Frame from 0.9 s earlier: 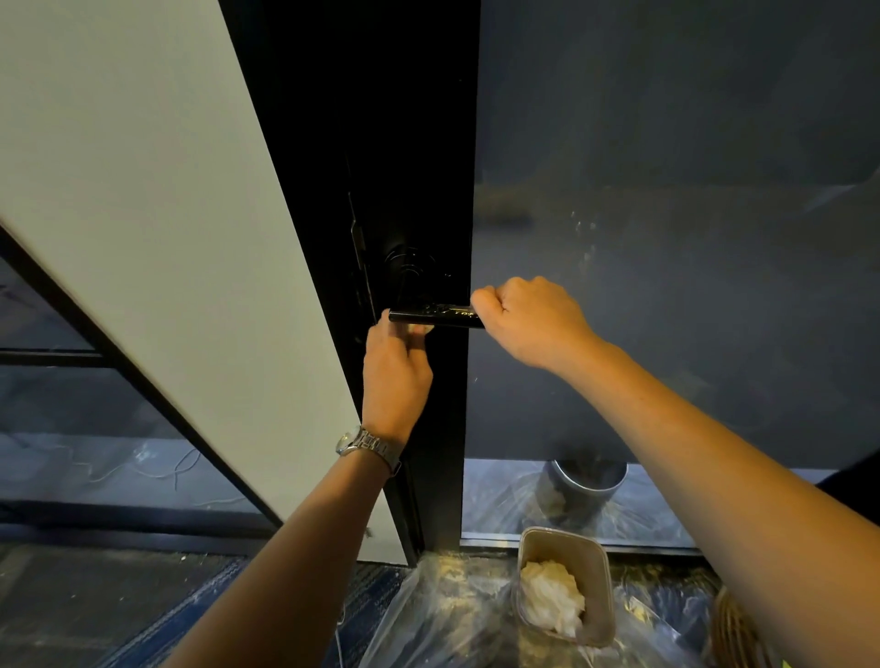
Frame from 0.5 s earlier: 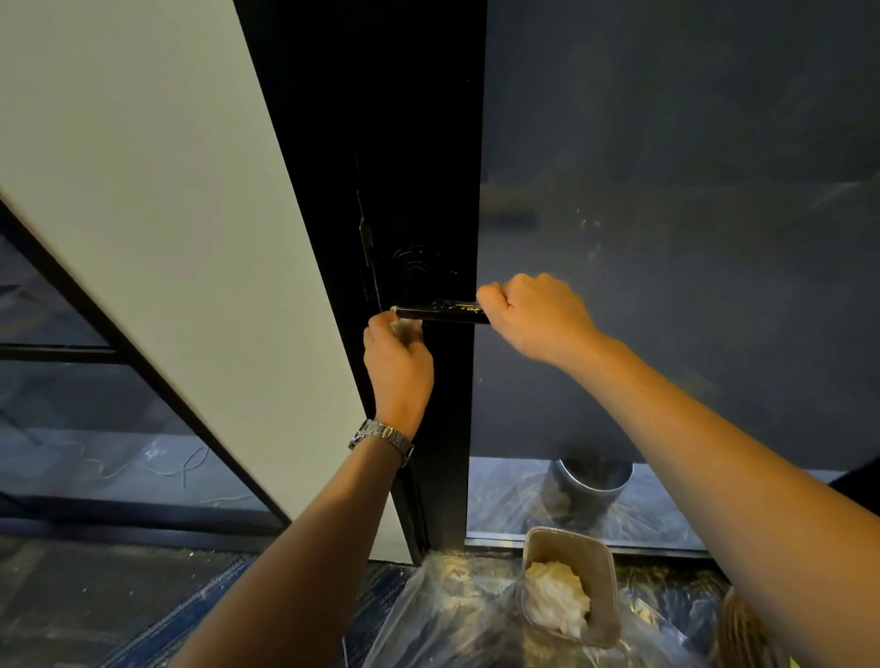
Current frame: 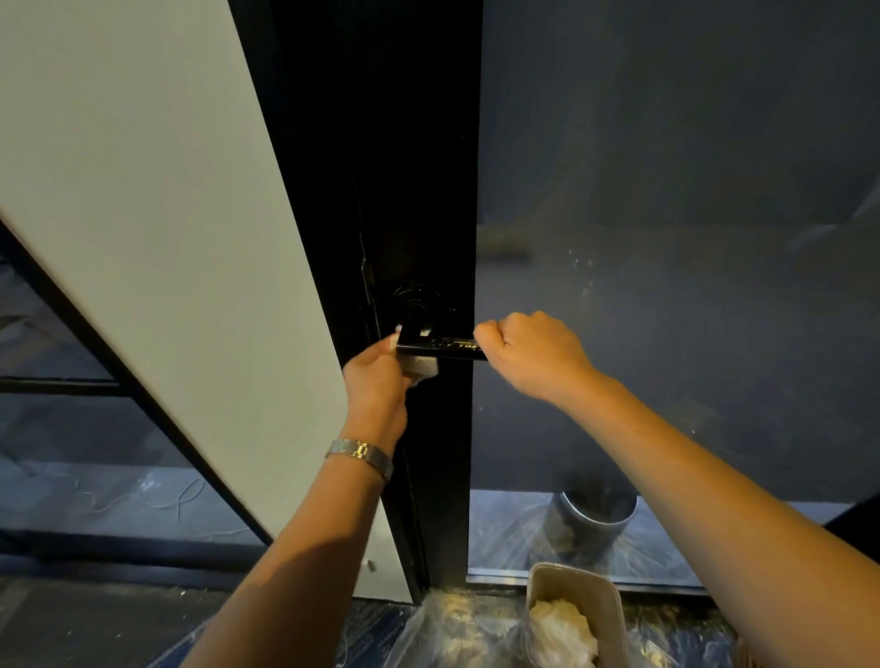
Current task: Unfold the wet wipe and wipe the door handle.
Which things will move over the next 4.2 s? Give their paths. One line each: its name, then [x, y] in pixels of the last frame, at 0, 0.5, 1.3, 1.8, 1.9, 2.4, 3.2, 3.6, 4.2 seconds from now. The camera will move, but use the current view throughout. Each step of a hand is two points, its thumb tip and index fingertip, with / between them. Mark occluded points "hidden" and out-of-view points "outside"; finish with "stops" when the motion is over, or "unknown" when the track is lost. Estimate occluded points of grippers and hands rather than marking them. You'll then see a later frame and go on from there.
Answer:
white wet wipe: [418, 365] [458, 321] [439, 365] [442, 285] [467, 315] [460, 308] [416, 325] [434, 329] [540, 360]
left hand: [403, 343]/[416, 336] [461, 321]/[457, 320] [406, 356]/[410, 343] [435, 288]/[444, 271] [453, 301]/[469, 296] [450, 290]/[458, 286] [409, 313]/[430, 301] [435, 320]/[442, 321] [548, 367]/[552, 340]
right hand: [490, 323]/[511, 356] [484, 321]/[506, 359] [488, 322]/[506, 358] [485, 323]/[511, 357] [485, 323]/[513, 358] [486, 324]/[512, 355] [489, 325]/[513, 356] [499, 324]/[502, 366] [550, 318]/[544, 302]

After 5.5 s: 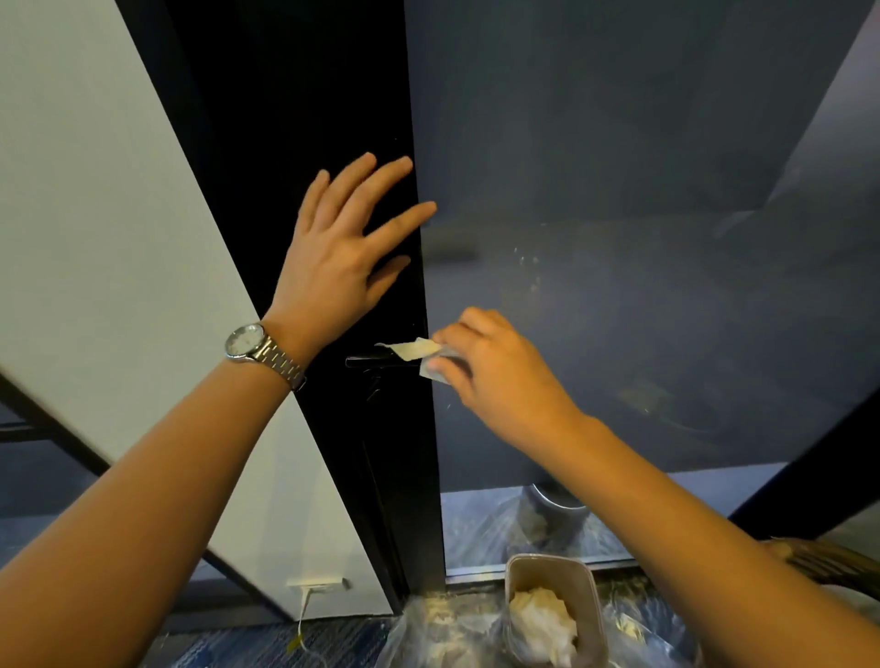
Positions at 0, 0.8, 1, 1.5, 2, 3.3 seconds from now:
white wet wipe: [424, 355] [498, 355] [476, 345] [446, 353] [453, 352] [591, 481]
left hand: [401, 253]/[421, 196] [408, 248]/[392, 160] [413, 246]/[396, 160] [409, 248]/[397, 164] [407, 251]/[403, 170] [576, 437]/[587, 430]
right hand: [431, 349]/[436, 336] [503, 358]/[500, 322] [495, 369]/[506, 329] [394, 377]/[416, 346] [411, 362]/[433, 365] [584, 473]/[600, 483]

